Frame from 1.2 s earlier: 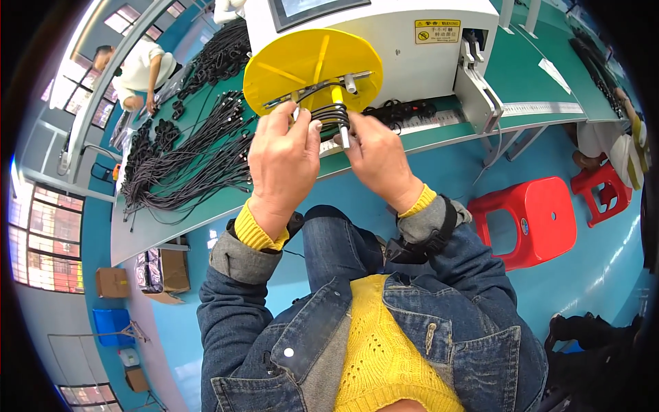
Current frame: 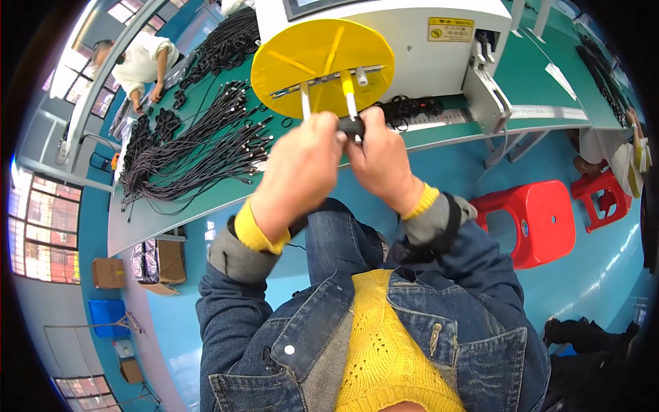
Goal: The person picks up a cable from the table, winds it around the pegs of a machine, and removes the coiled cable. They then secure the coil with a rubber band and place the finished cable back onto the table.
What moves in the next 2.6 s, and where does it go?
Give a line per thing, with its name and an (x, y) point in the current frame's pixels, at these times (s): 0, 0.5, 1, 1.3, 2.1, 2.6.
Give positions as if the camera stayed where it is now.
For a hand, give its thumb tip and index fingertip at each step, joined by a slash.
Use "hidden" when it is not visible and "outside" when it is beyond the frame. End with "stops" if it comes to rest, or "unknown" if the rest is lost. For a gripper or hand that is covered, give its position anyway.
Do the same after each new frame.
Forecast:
coiled black cable: (350, 128) (355, 217) (359, 233) (358, 232) (314, 197) (328, 206)
black rubber band: hidden (354, 138) (354, 138) (354, 138) (334, 167) (343, 228)
left hand: (343, 140)/(330, 137) (346, 190)/(354, 193) (377, 241)/(374, 245) (374, 240)/(371, 244) (329, 193)/(331, 193) (341, 208)/(341, 211)
right hand: (345, 139)/(361, 125) (364, 205)/(363, 195) (367, 222)/(365, 213) (362, 224)/(357, 214) (338, 165)/(340, 166) (352, 232)/(346, 237)

